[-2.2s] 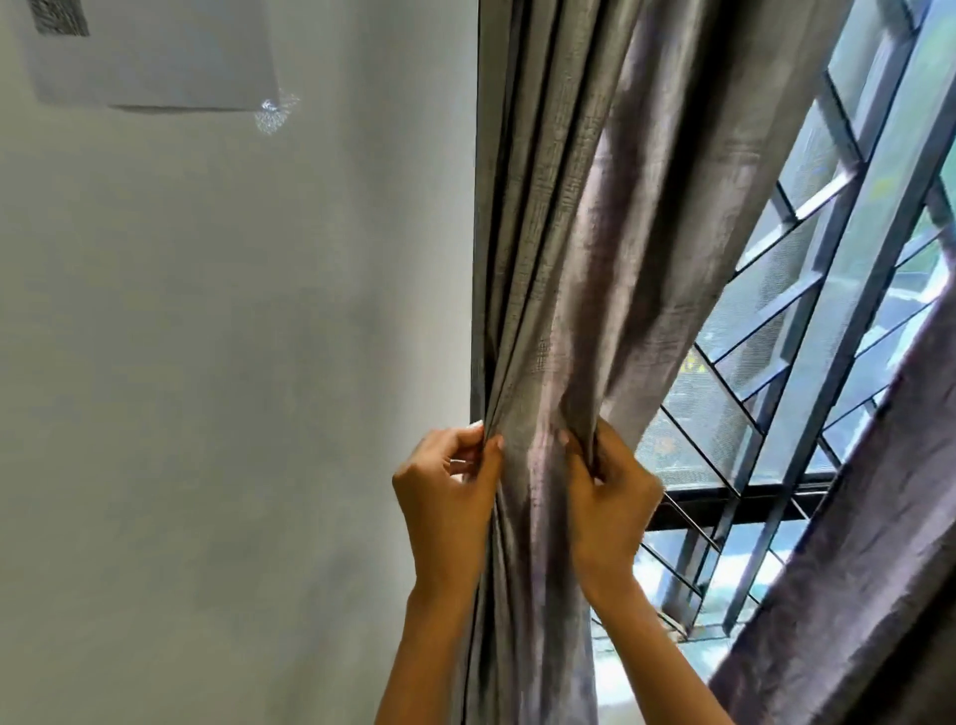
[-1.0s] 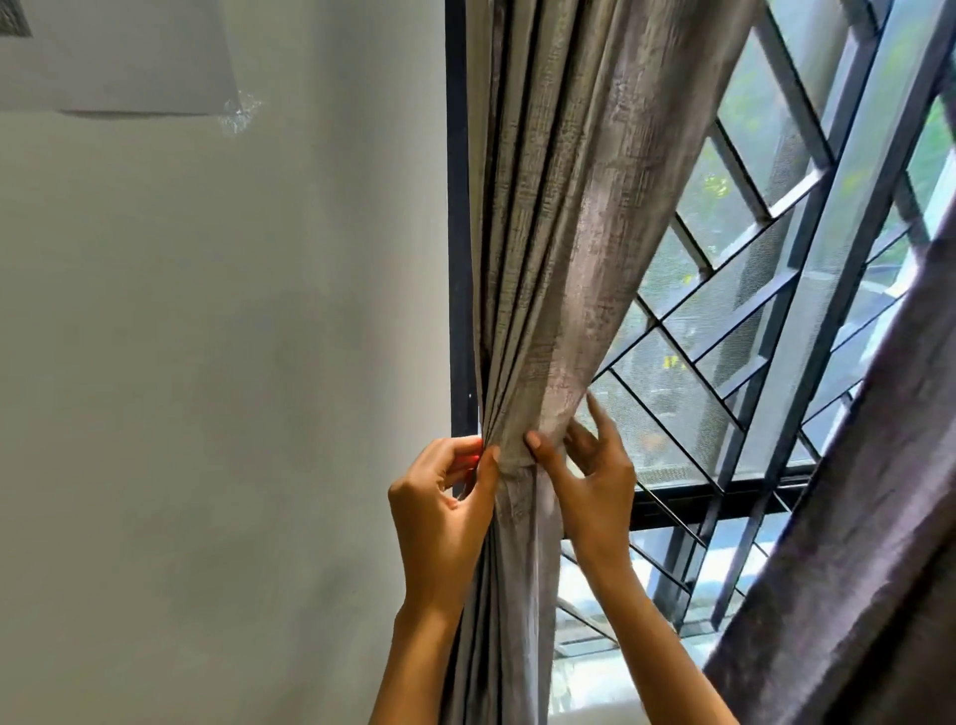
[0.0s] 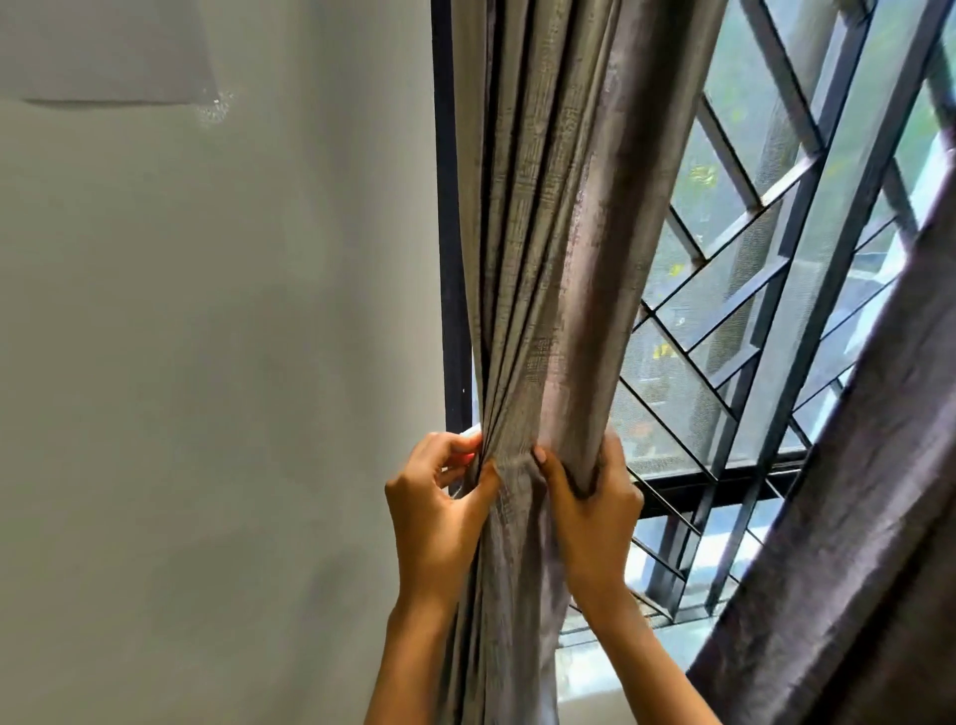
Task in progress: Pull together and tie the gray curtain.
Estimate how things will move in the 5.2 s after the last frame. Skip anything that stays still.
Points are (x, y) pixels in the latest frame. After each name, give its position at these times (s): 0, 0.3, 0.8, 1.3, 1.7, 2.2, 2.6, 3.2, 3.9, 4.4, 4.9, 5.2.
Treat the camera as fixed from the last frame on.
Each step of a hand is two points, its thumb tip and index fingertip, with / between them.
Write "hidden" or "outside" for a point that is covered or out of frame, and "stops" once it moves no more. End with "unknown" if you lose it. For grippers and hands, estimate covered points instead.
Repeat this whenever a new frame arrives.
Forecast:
gray curtain: (553, 292) (543, 297) (534, 299) (538, 292) (533, 287) (532, 289) (532, 323) (547, 316) (538, 293) (561, 294) (548, 292) (548, 293)
gray fabric tie strap: hidden hidden hidden (497, 461) (494, 484) (545, 500) (587, 514) (528, 446) (518, 447) (552, 450) (533, 451) (531, 452)
left hand: (515, 457)/(494, 437) (519, 457)/(503, 435) (469, 445)/(497, 433) (507, 481)/(489, 449) (543, 459)/(513, 440) (499, 449)/(500, 443) (498, 438)/(483, 435) (529, 441)/(522, 445) (509, 435)/(503, 440) (541, 465)/(524, 449) (534, 476)/(529, 453) (535, 470)/(525, 458)
right hand: (540, 446)/(579, 415) (538, 504)/(546, 422) (498, 475)/(495, 452) (520, 466)/(512, 450) (509, 497)/(491, 468) (538, 460)/(543, 424) (547, 468)/(584, 469) (554, 431)/(578, 448) (556, 475)/(542, 457) (580, 431)/(587, 434) (558, 450)/(552, 429) (542, 454)/(548, 427)

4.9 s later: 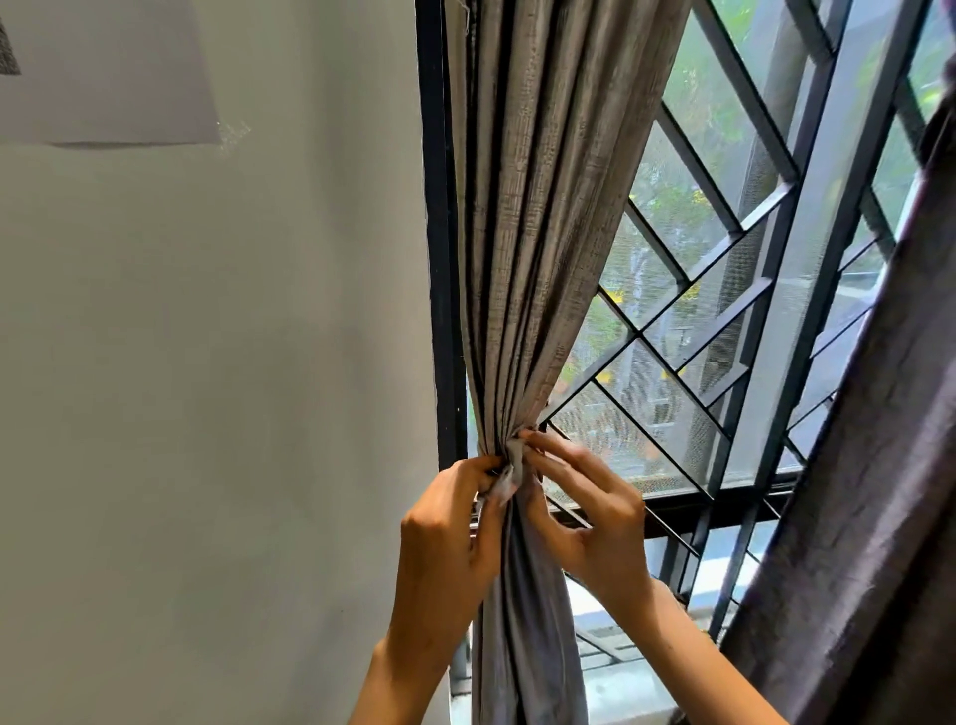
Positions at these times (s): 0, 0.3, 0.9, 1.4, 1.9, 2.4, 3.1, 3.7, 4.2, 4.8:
gray curtain: (523, 314) (523, 314) (519, 312) (501, 298) (508, 299) (530, 322) (545, 319) (549, 314) (548, 310) (541, 315)
gray fabric tie strap: (509, 466) (507, 467) (509, 474) (500, 467) (501, 471) (516, 493) (510, 478) (514, 475) stops
left hand: (509, 491)/(505, 468) (509, 484)/(501, 474) (504, 491)/(489, 443) (497, 491)/(483, 443) (495, 486)/(486, 445) (509, 492)/(501, 455) (498, 471)/(494, 459) (506, 471)/(504, 459) (488, 459)/(490, 465) (465, 442)/(450, 454)
right hand: (534, 466)/(528, 445) (519, 469)/(525, 443) (520, 476)/(554, 439) (517, 460)/(527, 433) (515, 457)/(506, 436) (536, 491)/(528, 486) (552, 482)/(535, 466) (549, 473)/(543, 477) (534, 498)/(549, 488) (551, 477)/(549, 493)

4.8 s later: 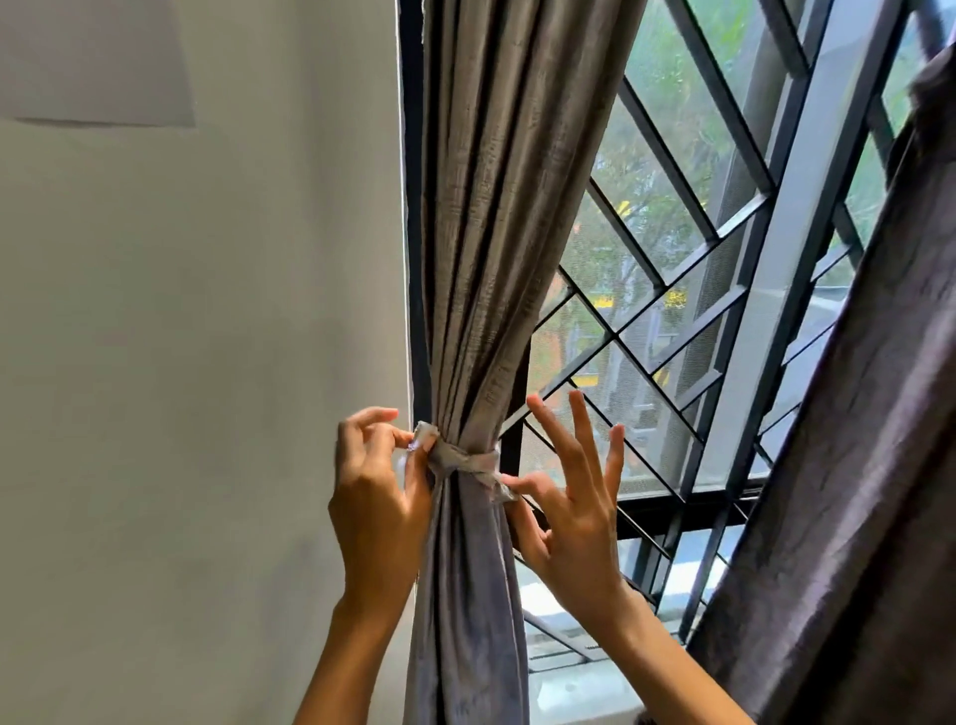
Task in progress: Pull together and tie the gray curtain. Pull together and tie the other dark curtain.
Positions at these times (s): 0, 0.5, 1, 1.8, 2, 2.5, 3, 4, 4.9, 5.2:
gray curtain: (485, 306) (499, 314) outside stops
gray fabric tie strap: (466, 462) (480, 452) (479, 437) stops
dark brown satin curtain: (859, 486) (859, 486) (859, 486) outside outside outside outside outside outside outside
left hand: (427, 435)/(412, 447) (433, 423)/(425, 411) (722, 305)/(742, 281) outside outside outside outside outside outside outside
right hand: (510, 472)/(507, 488) (547, 458)/(547, 445) (837, 322)/(833, 299) outside outside outside outside outside outside outside

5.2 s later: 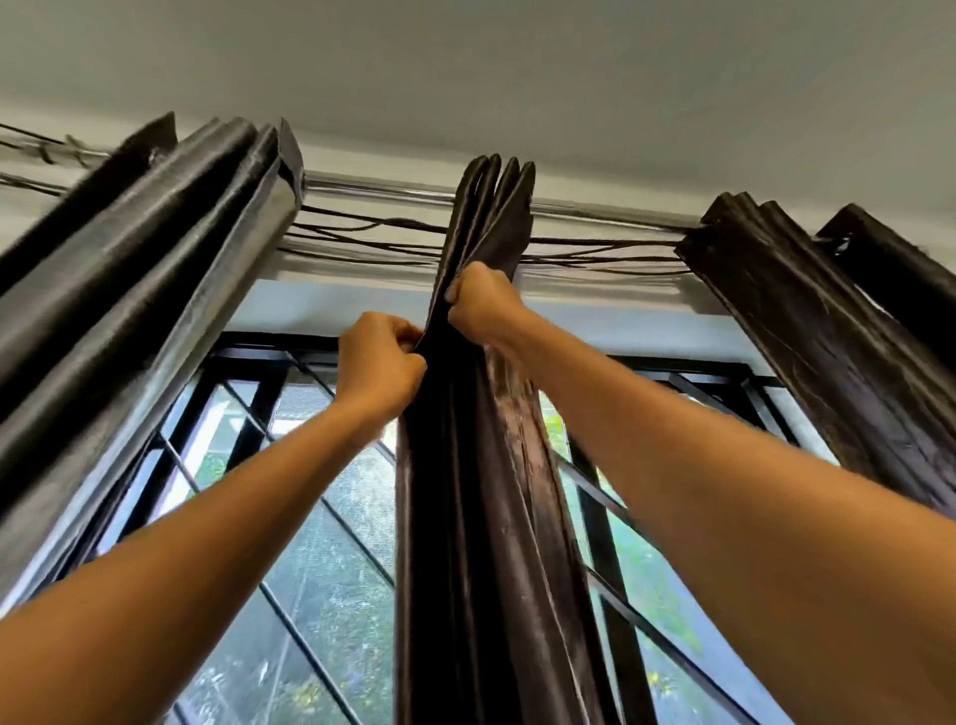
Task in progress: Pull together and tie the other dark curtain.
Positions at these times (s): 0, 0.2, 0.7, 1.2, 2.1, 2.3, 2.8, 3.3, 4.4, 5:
dark brown satin curtain: (478, 456) (504, 443) (523, 441) (393, 439) outside outside outside outside outside outside
left hand: (412, 361)/(432, 339) (432, 359)/(445, 338) (450, 365)/(473, 341) (339, 365)/(361, 354) outside outside outside outside/(368, 718) (173, 724)/(165, 707) (215, 704)/(209, 695)
right hand: (457, 309)/(452, 300) (527, 322)/(521, 318) (532, 316)/(520, 315) (424, 275)/(424, 272) outside outside outside outside/(468, 717) outside/(374, 682) outside

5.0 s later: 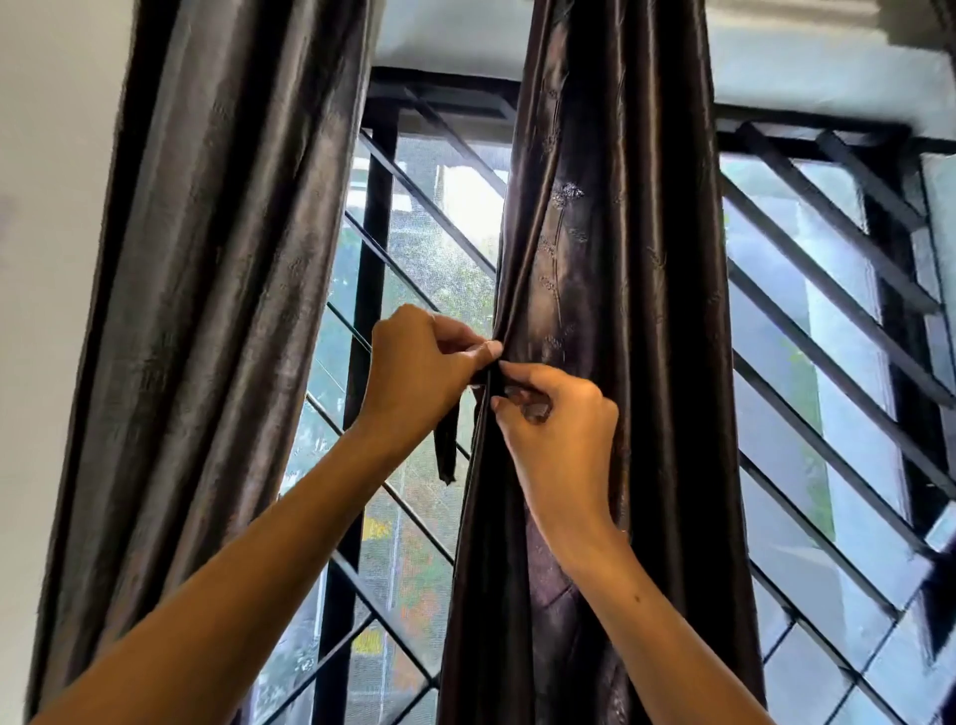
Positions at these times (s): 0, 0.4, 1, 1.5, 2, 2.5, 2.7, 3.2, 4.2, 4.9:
dark brown satin curtain: (605, 374) (619, 373) (633, 368) (621, 371) (624, 371) (634, 376) (638, 375) (645, 372) (632, 380) (634, 378)
left hand: (498, 342)/(486, 340) (489, 352)/(479, 348) (514, 353)/(505, 346) (523, 347)/(503, 345) (535, 343)/(526, 342) (518, 348)/(509, 349) (518, 353)/(503, 352) (536, 340)/(527, 339) (533, 355)/(522, 349) (548, 358)/(527, 354)
right hand: (497, 397)/(497, 355) (540, 373)/(611, 324) (567, 387)/(572, 307) (525, 382)/(523, 347) (558, 397)/(532, 329) (566, 357)/(654, 317) (558, 336)/(617, 337) (555, 404)/(538, 342) (582, 390)/(585, 327) (570, 363)/(628, 319)

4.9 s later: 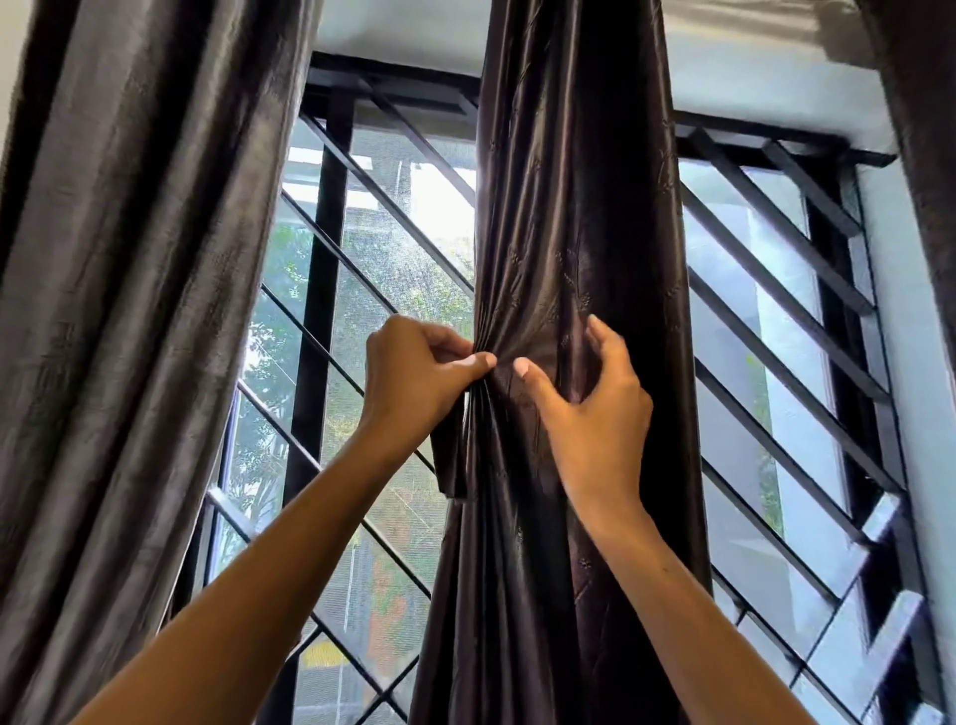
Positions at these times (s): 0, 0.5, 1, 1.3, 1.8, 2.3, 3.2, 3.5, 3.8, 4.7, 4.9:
dark brown satin curtain: (583, 374) (599, 365) (600, 367) (571, 366) (592, 359) (589, 359) (568, 350) (567, 353) (565, 352) (550, 345) (552, 346)
left hand: (496, 353)/(476, 350) (512, 342)/(502, 347) (488, 351)/(476, 354) (491, 352)/(478, 354) (496, 340)/(485, 340) (504, 350)/(484, 350) (514, 337)/(505, 345) (517, 345)/(494, 346) (528, 352)/(505, 351) (540, 352)/(521, 356) (533, 365)/(518, 367)
right hand: (518, 359)/(577, 314) (523, 386)/(504, 342) (543, 353)/(628, 324) (533, 359)/(570, 332) (543, 406)/(503, 327) (544, 345)/(596, 297) (526, 383)/(502, 355) (530, 376)/(512, 363) (572, 352)/(628, 293) (546, 381)/(524, 420) (570, 351)/(584, 346)

